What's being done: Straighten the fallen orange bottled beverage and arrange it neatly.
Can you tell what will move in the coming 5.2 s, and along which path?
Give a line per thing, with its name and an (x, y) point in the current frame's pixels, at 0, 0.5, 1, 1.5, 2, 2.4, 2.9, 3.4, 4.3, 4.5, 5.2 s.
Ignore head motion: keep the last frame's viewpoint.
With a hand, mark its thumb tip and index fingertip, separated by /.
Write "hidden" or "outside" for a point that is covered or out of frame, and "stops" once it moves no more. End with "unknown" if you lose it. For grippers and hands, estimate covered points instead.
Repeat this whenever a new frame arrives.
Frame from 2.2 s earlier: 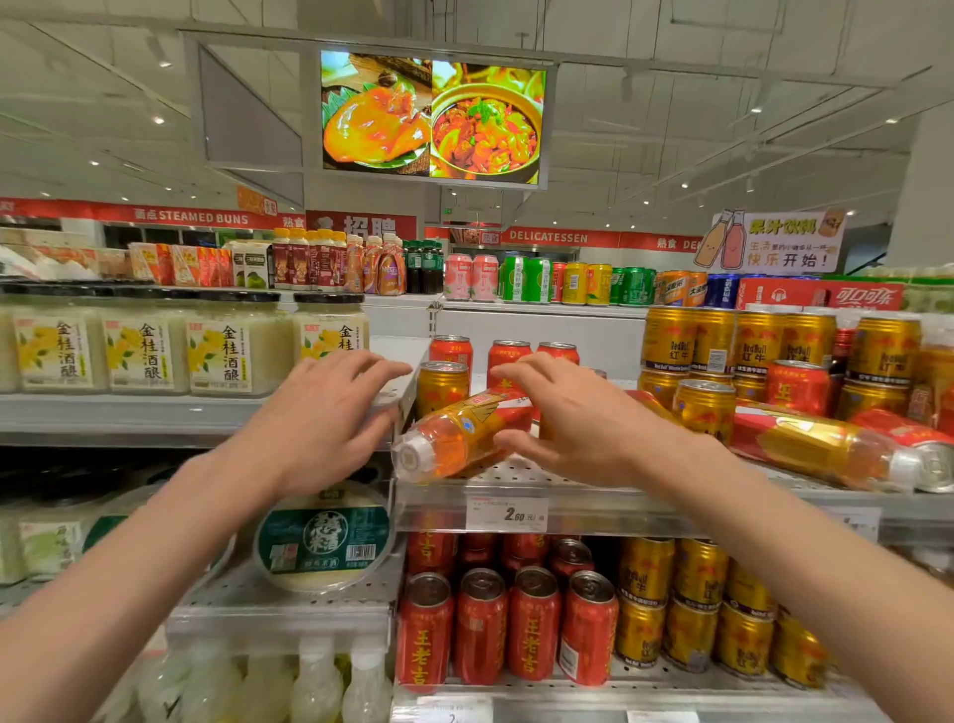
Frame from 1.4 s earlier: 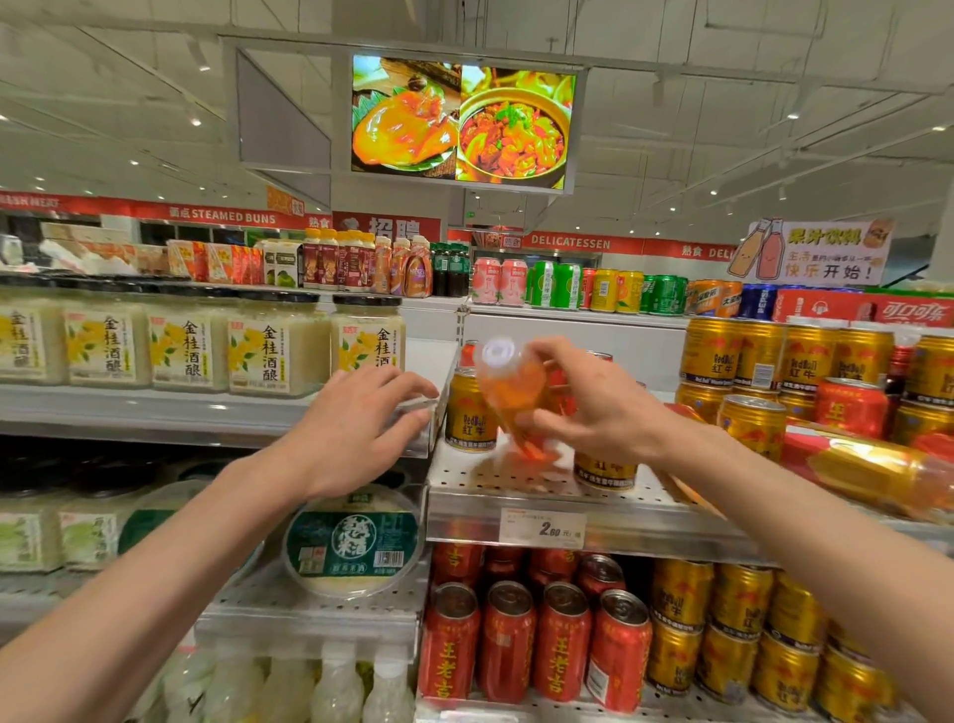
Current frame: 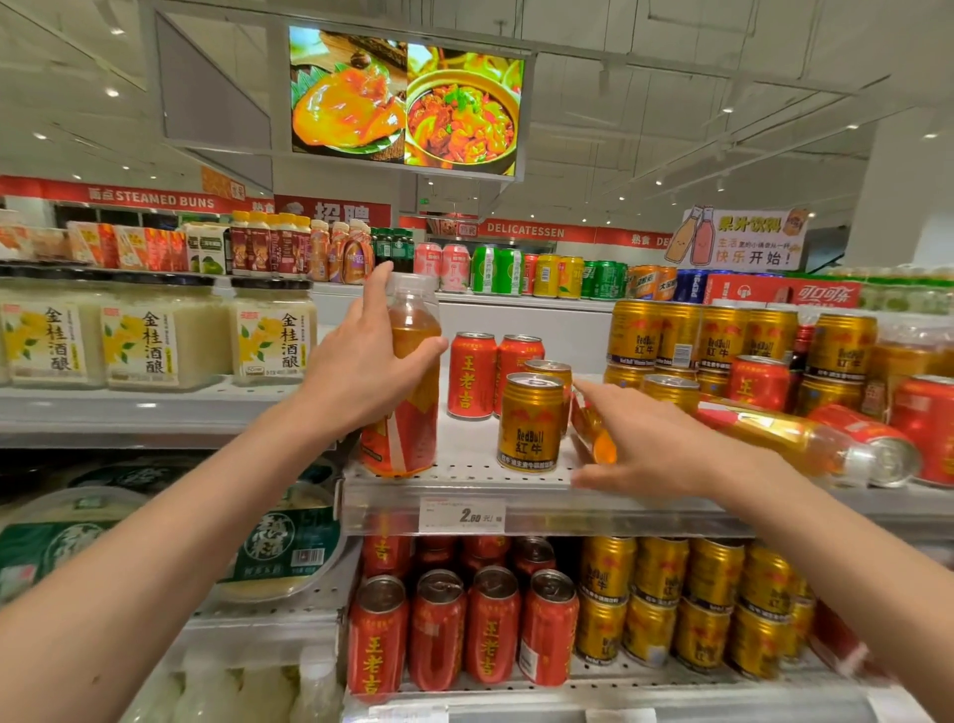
orange drink bottle: (593, 425) (619, 376) (593, 382) stops
orange drink bottle: (778, 438) (778, 438) (778, 438) (778, 438) (778, 438) (778, 438) (778, 438) (771, 439) (709, 380) (716, 380) (720, 380)
red drink can: (868, 444) (868, 444) (868, 444) (868, 444) (868, 444) (868, 444) (868, 444) (868, 444) (868, 444) (868, 444) (833, 448)
left hand: (450, 335)/(390, 254) (449, 336)/(388, 253) (452, 336)/(385, 256) (440, 380)/(401, 299) (548, 612)/(532, 558) (735, 613)/(708, 569) (831, 545)/(804, 501) (734, 415)/(712, 372) (701, 420)/(691, 374) (712, 415)/(690, 373) (762, 378)/(707, 318)
right hand: (561, 473)/(561, 374) (607, 350)/(628, 283) (582, 321)/(621, 277) (600, 422)/(627, 374) (737, 619)/(730, 587) (883, 607)/(865, 583) outside (833, 479)/(811, 414) (744, 321)/(735, 290) (757, 340)/(744, 306) (857, 467)/(808, 403)

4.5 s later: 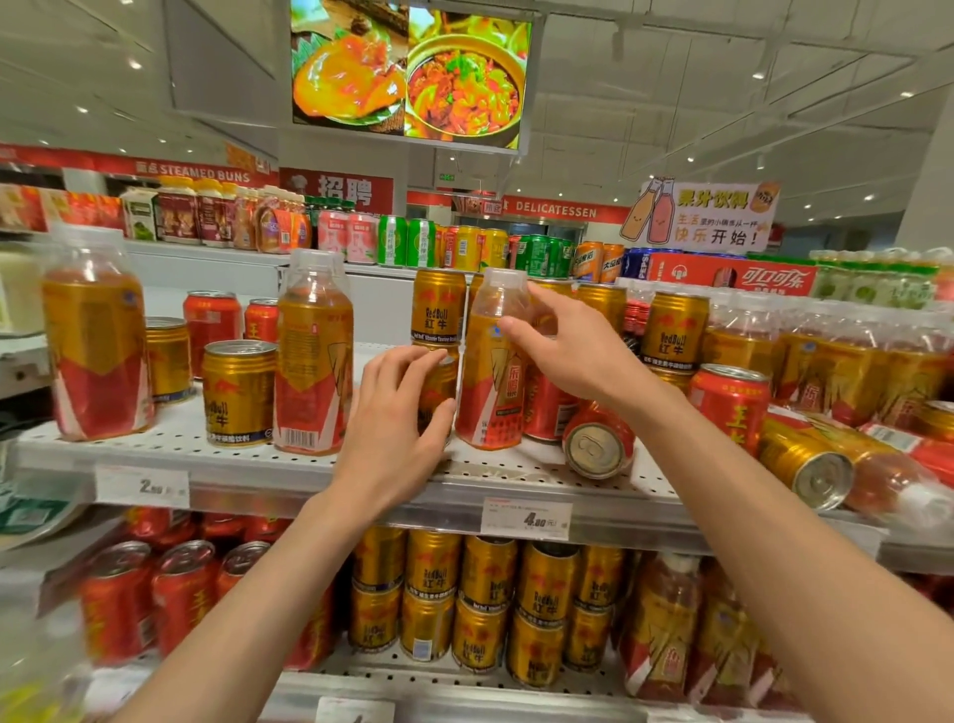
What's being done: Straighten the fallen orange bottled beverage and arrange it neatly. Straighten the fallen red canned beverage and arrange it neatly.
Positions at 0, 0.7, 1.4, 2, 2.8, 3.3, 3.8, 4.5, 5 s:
red drink can: (599, 440) (597, 443) (590, 409) stops
gold Red Bull can: (805, 465) (805, 465) (805, 465) (805, 465) (805, 465) (805, 465) (805, 465) (790, 466) (784, 440)
left hand: (450, 398)/(438, 350) (518, 359)/(467, 290) (514, 357)/(466, 291) (497, 422)/(479, 369) (622, 642)/(610, 599) (861, 644)/(846, 597) (898, 573)/(889, 530) (768, 416)/(751, 368) (776, 416)/(769, 366)
right hand: (501, 315)/(523, 279) (615, 466)/(568, 390) (586, 388)/(619, 345) (621, 470)/(638, 420) (788, 673)/(774, 639) outside outside (797, 508)/(773, 406) (796, 415)/(785, 391)

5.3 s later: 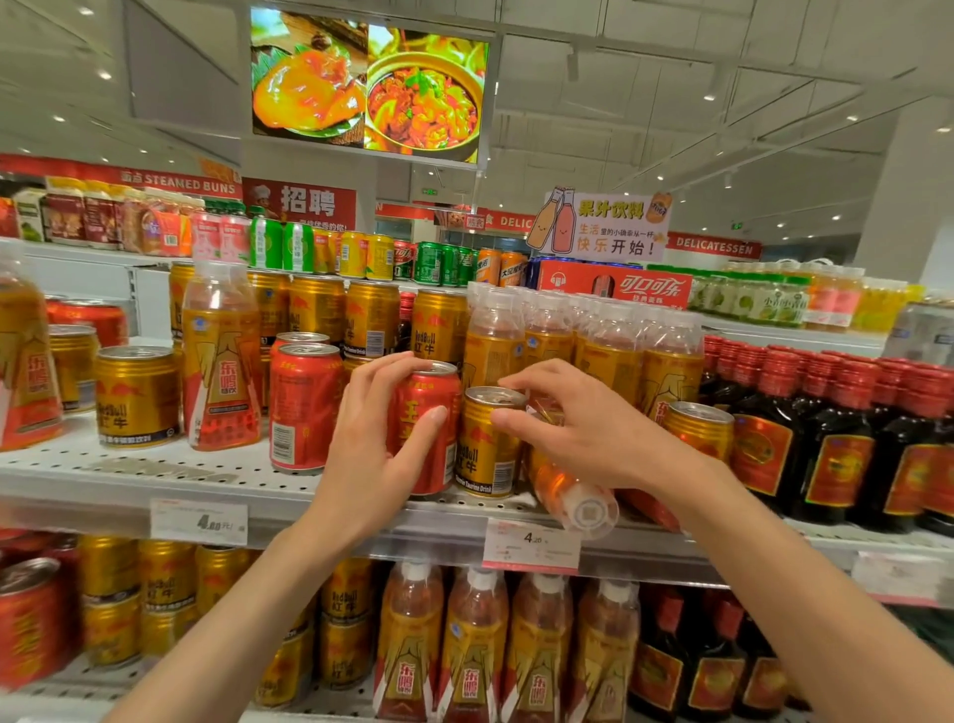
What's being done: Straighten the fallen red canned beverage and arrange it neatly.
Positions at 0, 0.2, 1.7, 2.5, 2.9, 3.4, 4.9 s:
orange drink bottle: (571, 489) (563, 465) (556, 396) stops
red drink can: (653, 507) (653, 507) (653, 507) (661, 446) (624, 443) (626, 435) (424, 720)
left hand: (440, 409)/(428, 358) (439, 406)/(424, 360) (438, 402)/(419, 361) (444, 400)/(417, 360) (444, 401)/(417, 361) (443, 402)/(417, 359) (199, 705)/(202, 650)
right hand: (492, 410)/(495, 382) (520, 511)/(523, 407) (562, 375)/(606, 310) (634, 442)/(689, 370) (590, 440)/(651, 358) (580, 454)/(673, 388) outside/(449, 633)

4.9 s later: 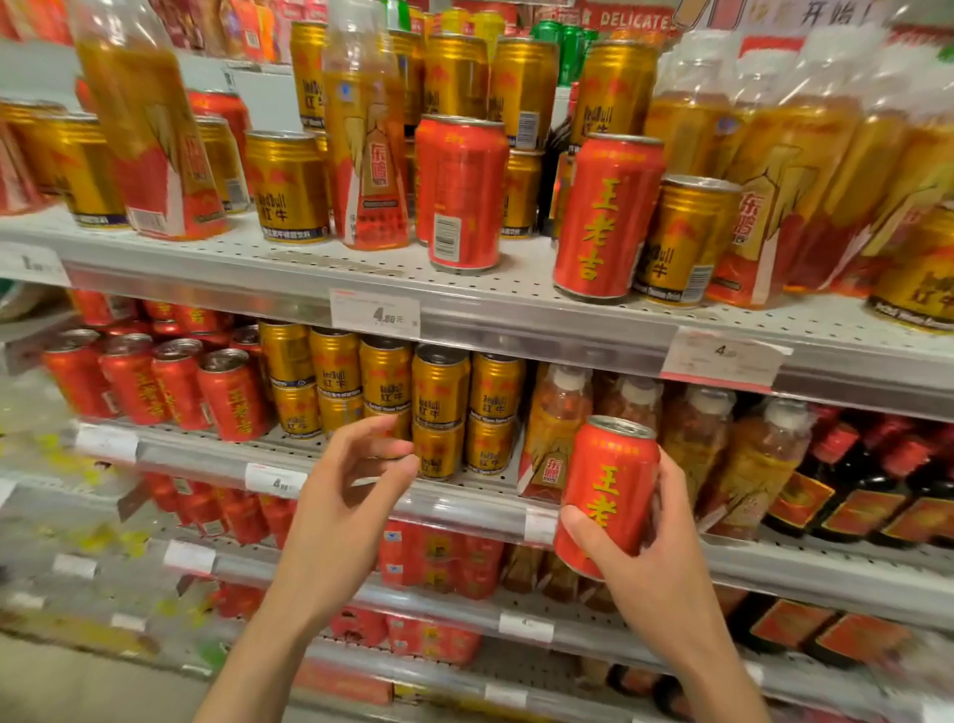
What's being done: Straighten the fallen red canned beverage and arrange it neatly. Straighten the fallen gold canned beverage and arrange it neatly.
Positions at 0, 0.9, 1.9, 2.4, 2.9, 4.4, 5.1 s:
orange drink bottle: (149, 122) (149, 122) (149, 122) (149, 122) (149, 122) (149, 122) (63, 111)
red drink can: (607, 496) (332, 444) (165, 194) (212, 202) (166, 171) (197, 150) (197, 150)
gold Red Bull can: (86, 170) (86, 170) (86, 170) (89, 172) outside outside outside
left hand: (411, 459)/(402, 420) (120, 387)/(126, 353) (28, 185)/outside (68, 172)/(38, 84) outside outside outside
right hand: (567, 519)/(624, 433) (220, 444)/(337, 381) outside/(61, 89) (25, 183)/(130, 112) outside/(42, 58) (31, 151)/(65, 142) (23, 173)/(111, 131)

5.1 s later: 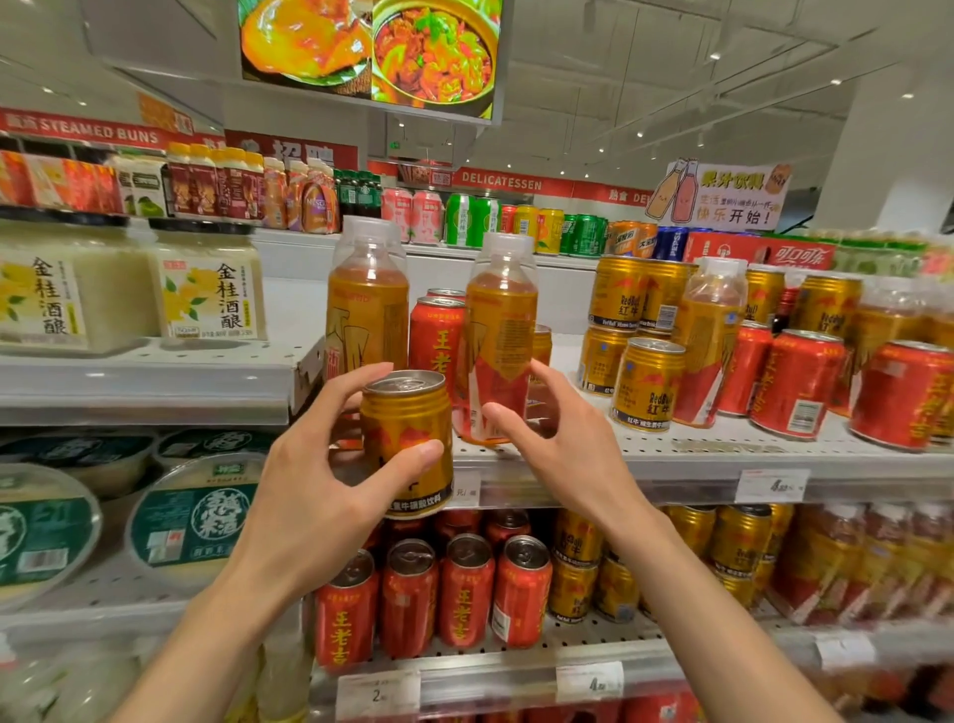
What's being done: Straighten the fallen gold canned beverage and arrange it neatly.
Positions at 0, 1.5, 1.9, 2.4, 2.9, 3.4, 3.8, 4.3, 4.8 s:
orange drink bottle: (707, 343) (707, 343) (708, 344) (737, 347) (792, 366) (792, 366) (823, 376) (886, 584) outside
gold Red Bull can: (405, 444) (696, 402) (690, 402) (684, 403) (700, 395) (697, 386) stops
left hand: (444, 453)/(399, 364) (749, 412)/(692, 339) (732, 412)/(690, 330) (713, 417)/(678, 338) (744, 410)/(686, 335) (716, 402)/(664, 335) (705, 409)/(679, 362) (766, 573)/(734, 529) outside/(939, 519)
right hand: (487, 403)/(524, 352) (808, 413)/(803, 415) (716, 312)/(734, 266) (748, 318)/(755, 257) (817, 341)/(832, 274) (800, 364)/(844, 276) (835, 366)/(887, 283) (915, 567)/(920, 478) outside

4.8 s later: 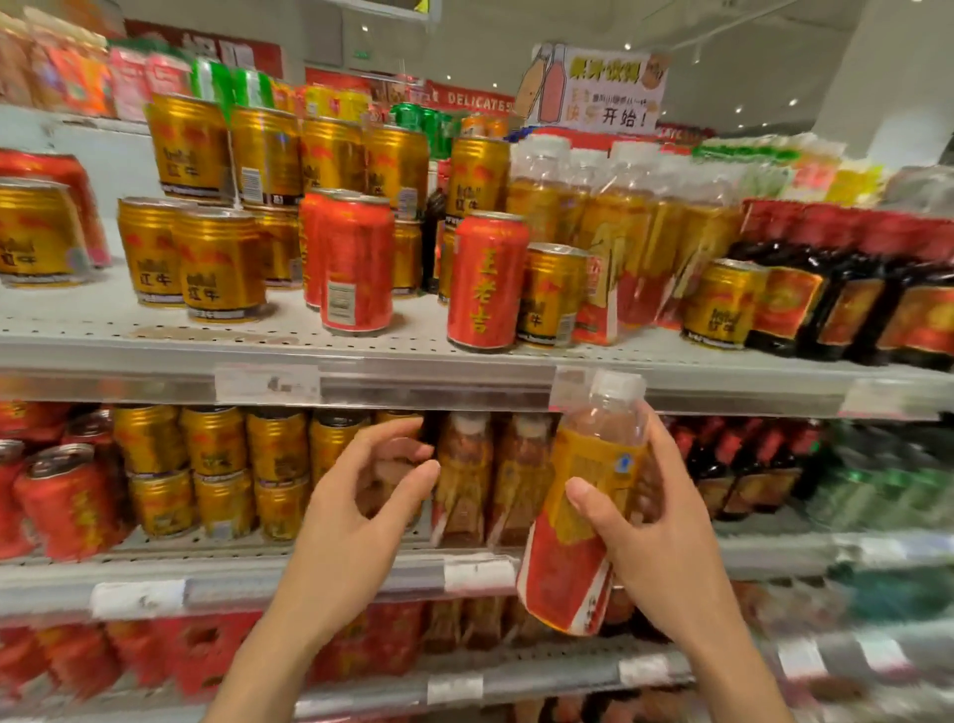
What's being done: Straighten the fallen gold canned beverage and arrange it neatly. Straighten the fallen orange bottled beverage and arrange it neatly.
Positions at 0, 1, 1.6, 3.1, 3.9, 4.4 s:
orange drink bottle: (583, 504) (686, 265) (656, 266) stops
gold Red Bull can: (724, 304) hidden (716, 306) (661, 486) (362, 530) (248, 468)
left hand: (430, 467)/(426, 426) (574, 303)/(568, 254) (577, 301)/(571, 258) (494, 477)/(478, 427) (141, 474)/(137, 425) (20, 446)/(11, 393)
right hand: (573, 475)/(633, 386) (681, 267)/(755, 177) (712, 300)/(736, 262) (664, 484)/(678, 443) (307, 526)/(358, 479) (168, 470)/(239, 412)

